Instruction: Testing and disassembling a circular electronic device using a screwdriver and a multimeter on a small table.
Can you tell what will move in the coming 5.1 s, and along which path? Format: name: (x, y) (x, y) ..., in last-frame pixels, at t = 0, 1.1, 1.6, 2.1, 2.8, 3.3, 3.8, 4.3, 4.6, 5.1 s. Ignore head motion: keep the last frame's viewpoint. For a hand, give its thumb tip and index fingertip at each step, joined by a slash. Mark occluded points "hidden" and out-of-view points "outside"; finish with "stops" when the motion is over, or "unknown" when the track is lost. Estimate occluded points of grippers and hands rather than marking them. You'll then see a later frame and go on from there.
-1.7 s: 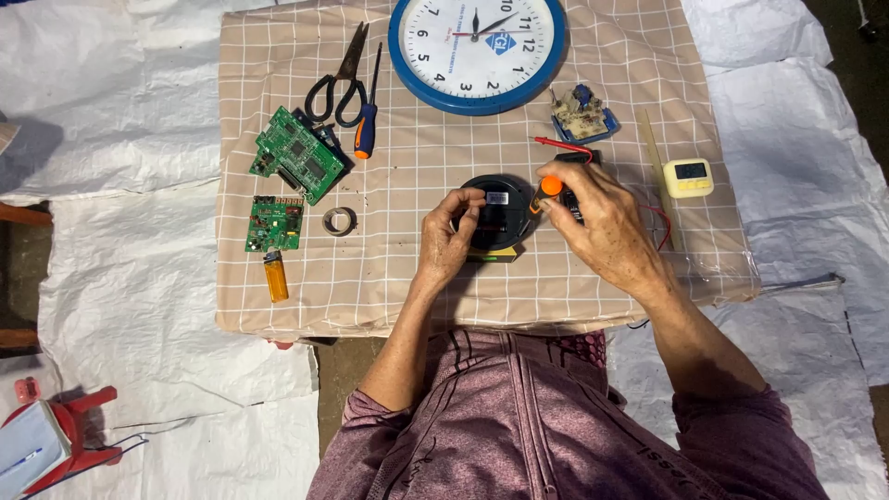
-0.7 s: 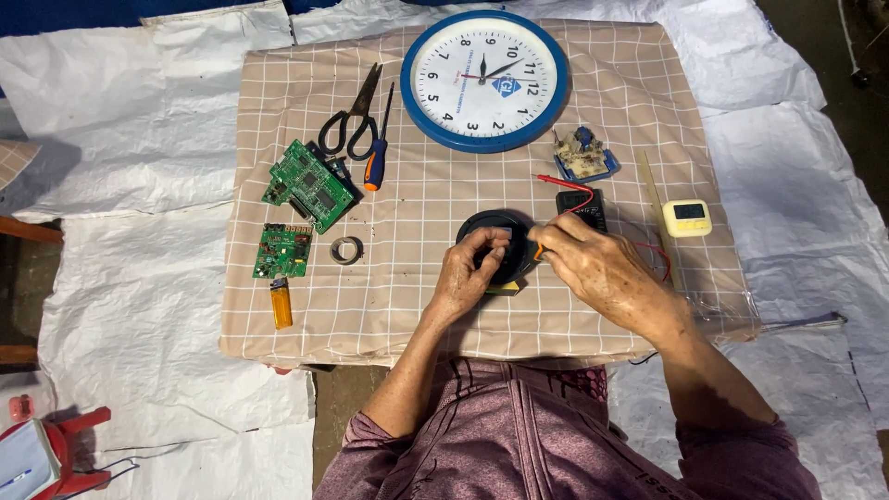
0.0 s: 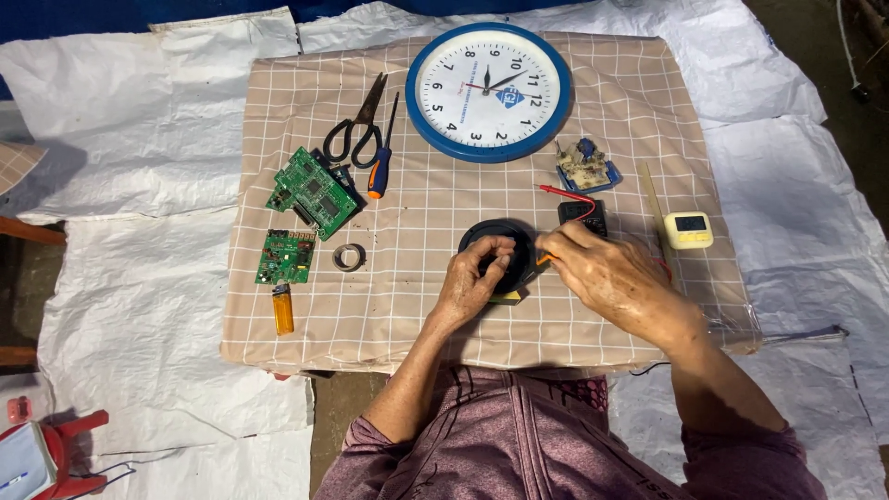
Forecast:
left hand: (506, 261)/(515, 247) (503, 262)/(511, 248) (499, 263)/(507, 249) (497, 263)/(505, 249) (498, 264)/(506, 250) (522, 276)/(529, 250) (539, 281)/(548, 267) stops
right hand: (555, 262)/(547, 251) (549, 268)/(543, 249) (552, 261)/(553, 245) (559, 256)/(560, 238) (538, 261)/(556, 250) (548, 270)/(545, 258) (552, 283)/(537, 271) (560, 263)/(555, 255) (552, 262)/(554, 251) (537, 272)/(536, 228)

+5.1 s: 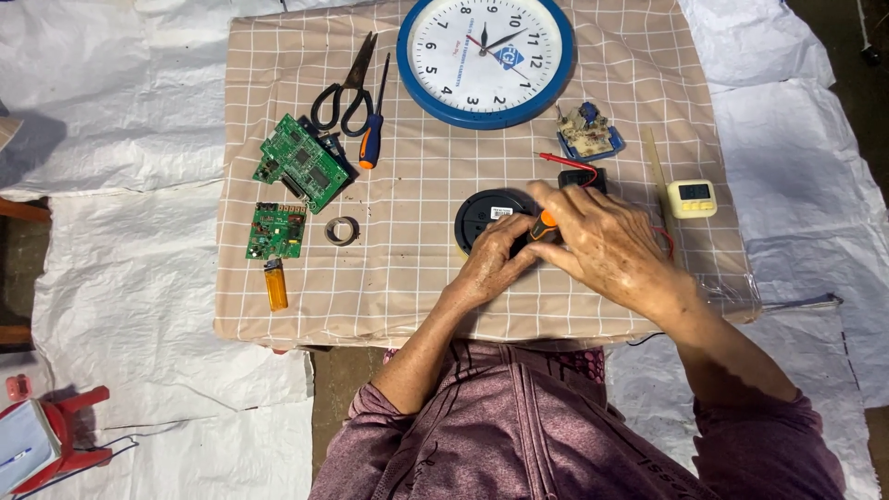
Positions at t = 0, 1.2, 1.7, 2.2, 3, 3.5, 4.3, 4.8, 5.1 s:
orange and black screwdriver: (540, 228) (556, 209) (587, 192) (561, 206) (542, 231) (542, 227) (545, 221) (546, 227) (549, 228)
left hand: (546, 247)/(546, 236) (495, 231)/(508, 206) (486, 236)/(501, 210) (486, 235)/(499, 212) (512, 234)/(520, 214) (541, 243)/(540, 226) (547, 239)/(541, 221) (548, 248)/(545, 222) (547, 244)/(542, 230)
right hand: (539, 238)/(538, 191) (570, 203)/(560, 170) (603, 177)/(604, 143) (578, 191)/(575, 170) (560, 232)/(541, 221) (545, 237)/(527, 205) (544, 232)/(553, 203) (538, 234)/(551, 212) (541, 240)/(547, 205)

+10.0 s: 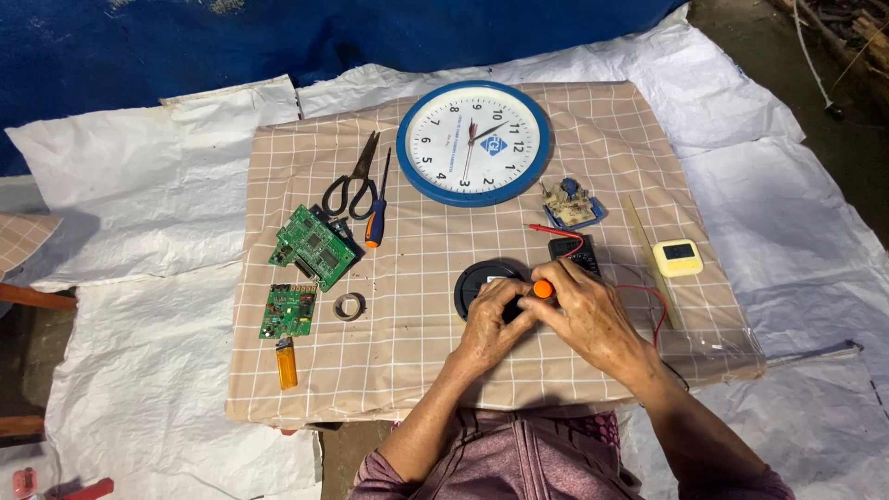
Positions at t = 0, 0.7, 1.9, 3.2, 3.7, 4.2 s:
orange and black screwdriver: (539, 293) (542, 278) (546, 266) (532, 286) (535, 283) (525, 290)
left hand: (539, 306)/(535, 297) (518, 306)/(514, 276) (492, 301)/(490, 281) (536, 299)/(533, 284) (537, 304)/(538, 288) (527, 303)/(527, 295)
right hand: (528, 303)/(534, 277) (539, 291)/(534, 262) (542, 272)/(537, 246) (543, 289)/(527, 276) (535, 286)/(546, 279) (552, 291)/(542, 279)

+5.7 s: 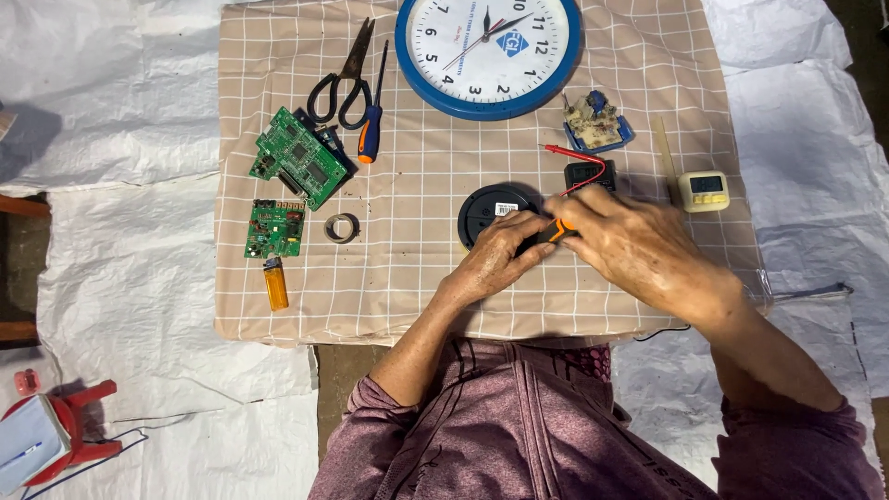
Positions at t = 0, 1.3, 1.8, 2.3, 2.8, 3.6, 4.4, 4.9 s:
left hand: (546, 249)/(550, 239) (502, 225)/(511, 210) (501, 227)/(510, 213) (501, 229)/(511, 213) (509, 241)/(494, 194) (551, 257)/(538, 231) (559, 244)/(553, 225) (539, 239)/(546, 228)

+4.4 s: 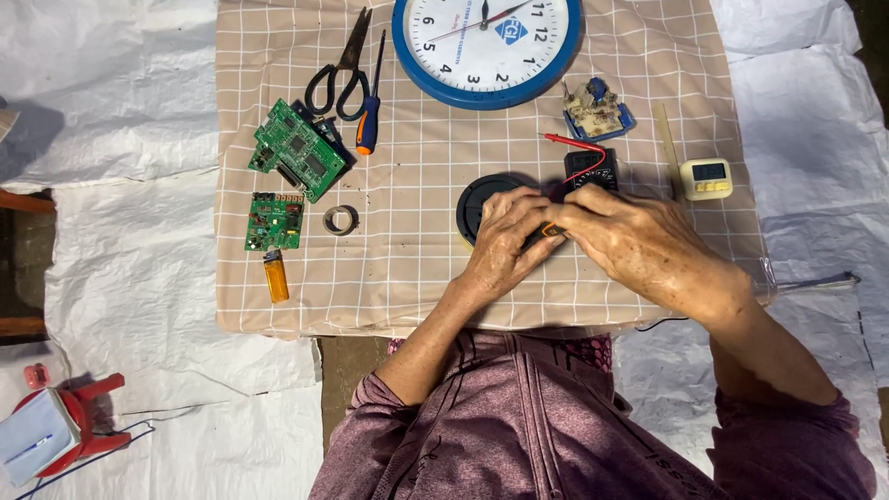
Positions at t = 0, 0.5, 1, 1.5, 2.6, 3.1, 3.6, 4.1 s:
orange and black screwdriver: (550, 231) (551, 214) (552, 220) (553, 216) (559, 211) (565, 208) (570, 204) (588, 200)
left hand: (563, 237)/(557, 218) (543, 232)/(550, 220) (551, 234)/(560, 216) (549, 234)/(553, 219) (548, 231)/(555, 200) (528, 204)/(534, 191) (527, 205)/(530, 190) (465, 188)/(454, 165)
right hand: (569, 229)/(566, 226) (566, 219)/(571, 210) (572, 217)/(563, 208) (567, 218)/(563, 205) (564, 210)/(584, 201) (575, 201)/(591, 183) (580, 200)/(597, 184) (618, 195)/(637, 172)

